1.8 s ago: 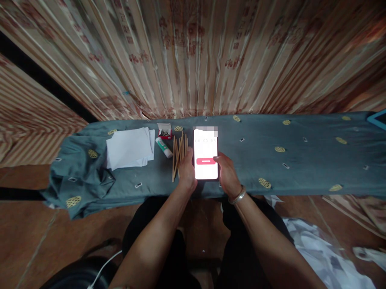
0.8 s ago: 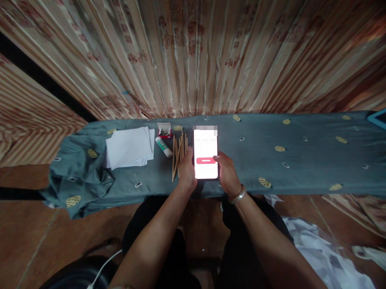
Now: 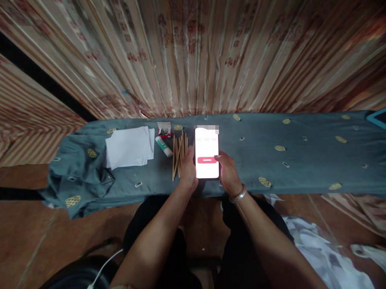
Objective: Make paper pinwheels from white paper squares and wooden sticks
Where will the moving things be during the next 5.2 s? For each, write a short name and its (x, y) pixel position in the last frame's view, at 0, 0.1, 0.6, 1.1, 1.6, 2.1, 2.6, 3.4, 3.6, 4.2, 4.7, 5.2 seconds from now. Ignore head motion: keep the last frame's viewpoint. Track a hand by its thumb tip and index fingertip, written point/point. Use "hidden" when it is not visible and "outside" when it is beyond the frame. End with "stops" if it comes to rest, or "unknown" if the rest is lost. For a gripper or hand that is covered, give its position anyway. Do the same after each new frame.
black smartphone: (207, 153) (208, 153) (208, 152) (206, 138) (223, 127) (318, 140) (346, 140) (357, 136) (361, 135) (359, 138) stops
left hand: (192, 146)/(200, 144) (192, 146)/(200, 144) (191, 145)/(199, 142) (189, 138)/(201, 136) (195, 135)/(209, 136) (196, 138)/(208, 143) (200, 138)/(206, 144) (199, 139)/(206, 146) (204, 142)/(211, 148) (204, 158)/(205, 157) (173, 169)/(174, 160) (182, 166)/(185, 155)
right hand: (214, 153)/(209, 154) (214, 153)/(209, 155) (214, 152)/(208, 151) (199, 162)/(222, 142) (220, 149)/(224, 142) (302, 152)/(320, 152) (326, 150)/(359, 150) unknown

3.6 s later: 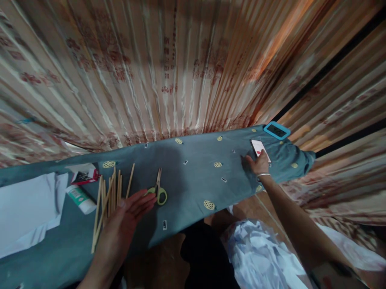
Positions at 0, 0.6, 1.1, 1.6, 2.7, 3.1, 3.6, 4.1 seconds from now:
bunch of wooden sticks: (109, 200) (109, 200) (113, 210) (116, 209) (104, 214) (99, 216) stops
left hand: (125, 196)/(145, 192) (125, 218)/(133, 210) (94, 236)/(97, 221) (113, 224)/(117, 205) (60, 221)/(61, 204) (68, 222)/(71, 203) (43, 233)/(40, 214) (36, 233)/(40, 220)
right hand: (245, 156)/(259, 150) (138, 173)/(144, 163) (131, 194)/(130, 183) (126, 199)/(118, 196) (96, 212)/(106, 184) (95, 221)/(98, 193) (88, 221)/(92, 194) (90, 219)/(93, 193)

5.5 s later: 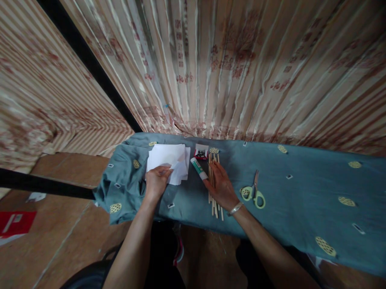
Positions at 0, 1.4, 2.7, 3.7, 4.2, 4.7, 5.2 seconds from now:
white paper square: (167, 161) (228, 164) (244, 183) (252, 189) (255, 190) (249, 187) (241, 185)
left hand: (171, 169)/(172, 169) (227, 173)/(233, 173) (243, 201)/(243, 188) (237, 214)/(234, 190) (241, 206)/(244, 206) (238, 208)/(244, 192) (234, 206)/(236, 193)
right hand: (206, 179)/(209, 163) (224, 186)/(218, 178) (259, 191)/(251, 179) (279, 196)/(264, 177) (276, 203)/(266, 195) (258, 182)/(252, 180) (240, 174)/(238, 174)

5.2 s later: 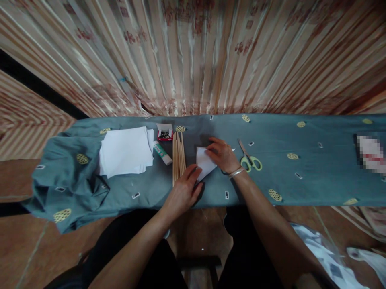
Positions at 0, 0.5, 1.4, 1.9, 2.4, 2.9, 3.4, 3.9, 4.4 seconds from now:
bunch of wooden sticks: (179, 159) (179, 159) (179, 159) (177, 156) (170, 161) (172, 164) stops
white paper square: (206, 161) (205, 162) (206, 162) (207, 162) (208, 165) (208, 166) (208, 168) (209, 167) (211, 169)
left hand: (200, 183)/(202, 171) (201, 184)/(202, 175) (200, 185)/(203, 178) (193, 180)/(193, 173) (196, 181)/(196, 165) (220, 200)/(212, 173) (209, 204)/(204, 177) (211, 204)/(205, 177) (208, 202)/(204, 178)
right hand: (207, 151)/(205, 151) (206, 151)/(204, 150) (206, 150)/(204, 150) (213, 151)/(211, 152) (217, 156)/(215, 156) (217, 159)/(214, 161) (215, 161)/(213, 158) (210, 174)/(211, 159) (230, 175)/(234, 161)

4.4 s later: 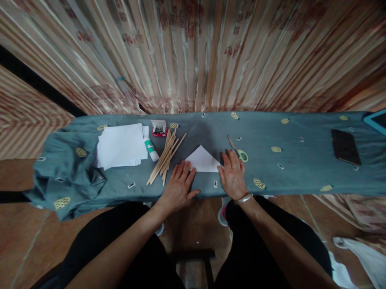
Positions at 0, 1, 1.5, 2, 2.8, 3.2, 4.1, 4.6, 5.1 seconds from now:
white paper square: (202, 161) (201, 161) (200, 161) (200, 162) (200, 161) (202, 161) (199, 165) (198, 172) (199, 174)
left hand: (199, 191)/(195, 170) (197, 192)/(195, 170) (191, 192)/(185, 170) (186, 189)/(177, 172) (196, 190)/(191, 172) (196, 184)/(191, 167) (189, 170)/(182, 146) (178, 177)/(186, 157) (179, 176)/(190, 162)
right hand: (219, 166)/(223, 154) (213, 177)/(203, 167) (215, 177)/(205, 167) (213, 175)/(206, 168) (213, 163)/(211, 156) (216, 164)/(212, 159) (196, 189)/(192, 174) (214, 180)/(200, 170) (213, 184)/(204, 180)

